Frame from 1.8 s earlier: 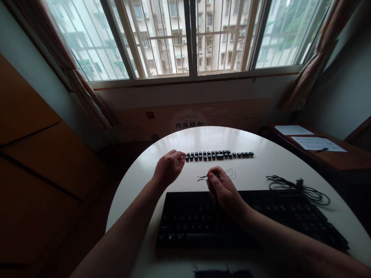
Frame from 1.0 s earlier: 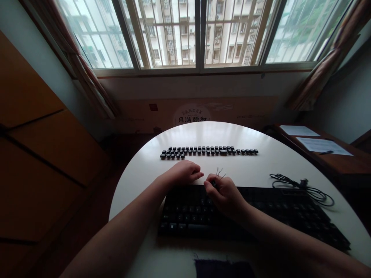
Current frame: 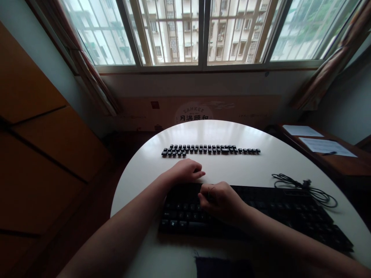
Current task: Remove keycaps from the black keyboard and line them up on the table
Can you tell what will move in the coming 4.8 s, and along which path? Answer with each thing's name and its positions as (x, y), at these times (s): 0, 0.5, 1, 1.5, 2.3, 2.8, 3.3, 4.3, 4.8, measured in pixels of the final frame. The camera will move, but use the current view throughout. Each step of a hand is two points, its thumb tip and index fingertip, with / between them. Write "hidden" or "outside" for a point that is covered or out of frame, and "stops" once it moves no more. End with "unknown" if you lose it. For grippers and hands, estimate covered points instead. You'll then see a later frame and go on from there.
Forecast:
wire keycap puller: (209, 195) (223, 175) (226, 172) (228, 166) (228, 168) hidden hidden hidden hidden
black keycap: hidden (210, 187) (206, 171) hidden hidden hidden hidden (195, 165) (190, 156)
left hand: (204, 174)/(195, 178) (204, 175)/(195, 178) (210, 166)/(204, 179) (204, 157)/(197, 167) (207, 168)/(196, 174) (211, 163)/(203, 173) (214, 167)/(210, 181) (184, 181)/(173, 183) (186, 181)/(174, 182)
right hand: (201, 197)/(208, 206) (214, 172)/(215, 182) (215, 168)/(215, 173) (224, 160)/(218, 165) (221, 160)/(212, 159) (211, 171)/(205, 164) (208, 175)/(202, 169) (196, 168)/(195, 166) (189, 158)/(190, 156)

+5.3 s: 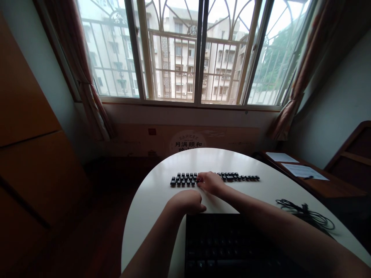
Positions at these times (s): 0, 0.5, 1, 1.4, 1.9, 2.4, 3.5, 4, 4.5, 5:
wire keycap puller: hidden hidden hidden (263, 193) (255, 208) (257, 204) (254, 207) (259, 204) (263, 210) (266, 203)
left hand: (205, 209)/(197, 213) (205, 211)/(197, 214) (205, 211)/(196, 214) (214, 208)/(205, 211) (226, 209)/(217, 213) (226, 207)/(216, 213) (226, 209)/(216, 213) (252, 200)/(246, 190) (266, 217)/(263, 211) (255, 202)/(252, 201)
right hand: (200, 184)/(198, 182) (200, 184)/(198, 182) (207, 179)/(208, 180) (265, 177)/(246, 190) (247, 215)/(244, 213) (256, 205)/(246, 208) (255, 211)/(247, 215) (255, 210)/(256, 219) (264, 221)/(253, 229) (264, 204)/(257, 203)

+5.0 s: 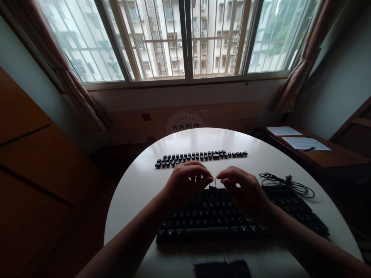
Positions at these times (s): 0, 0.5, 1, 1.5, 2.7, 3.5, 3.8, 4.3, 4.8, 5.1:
left hand: (214, 182)/(213, 181) (215, 184)/(214, 182) (217, 183)/(214, 182) (215, 182)/(215, 181) (214, 180)/(213, 182) (212, 181)/(212, 179) (213, 181)/(212, 180) (213, 180)/(214, 181) (212, 188)/(215, 186) (213, 192)/(212, 193)
right hand: (223, 184)/(219, 183) (220, 186)/(217, 182) (220, 186)/(218, 183) (221, 184)/(220, 182) (220, 182)/(217, 180) (216, 182)/(214, 178) (217, 182)/(214, 178) (218, 181)/(215, 179) (219, 178)/(218, 177) (220, 175)/(220, 174)

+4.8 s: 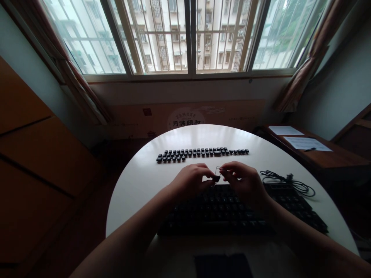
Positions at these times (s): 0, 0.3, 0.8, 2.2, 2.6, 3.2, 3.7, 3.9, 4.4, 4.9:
wire keycap puller: (228, 172) (229, 171) (228, 172) (216, 184) (214, 185) (215, 183) (215, 186) stops
left hand: (213, 183)/(216, 181) (214, 187)/(213, 188) (211, 185)/(214, 187) (208, 195)/(202, 198) (200, 190)/(203, 190) (201, 190)/(199, 189) stops
right hand: (221, 173)/(220, 172) (222, 170)/(222, 169) (222, 177)/(222, 175) (212, 192)/(208, 187) (212, 193)/(209, 189) (212, 191)/(209, 189) stops

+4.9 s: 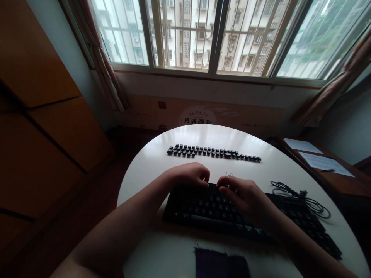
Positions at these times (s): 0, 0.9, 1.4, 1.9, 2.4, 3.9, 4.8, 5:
wire keycap puller: (224, 185) (222, 190) (218, 192) (221, 190) (234, 180) (232, 173) stops
left hand: (208, 187)/(206, 185) (209, 186)/(208, 184) (212, 184)/(210, 185) (213, 183)/(210, 186) (215, 172)/(218, 176) (201, 153)/(201, 151) (197, 147)/(198, 149) (197, 151)/(199, 151)
right hand: (222, 190)/(218, 189) (218, 196)/(216, 194) (213, 201)/(214, 200) (216, 197)/(217, 197) (224, 183)/(223, 182) (225, 175)/(226, 177) stops

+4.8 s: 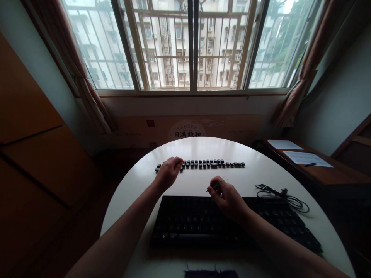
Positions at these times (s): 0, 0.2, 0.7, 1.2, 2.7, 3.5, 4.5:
black keycap: hidden hidden (176, 167) (178, 162) (186, 169) stops
left hand: (182, 163)/(184, 165) (183, 167)/(186, 167) (184, 168)/(181, 166) (183, 160)/(183, 158) (185, 171)/(188, 167) (184, 168)/(184, 165) (205, 198)/(192, 197)
right hand: (209, 189)/(211, 190) (209, 189)/(211, 190) (209, 190)/(211, 191) (209, 189)/(210, 189) (208, 192)/(211, 195) (208, 192)/(210, 194) (207, 198)/(211, 202)

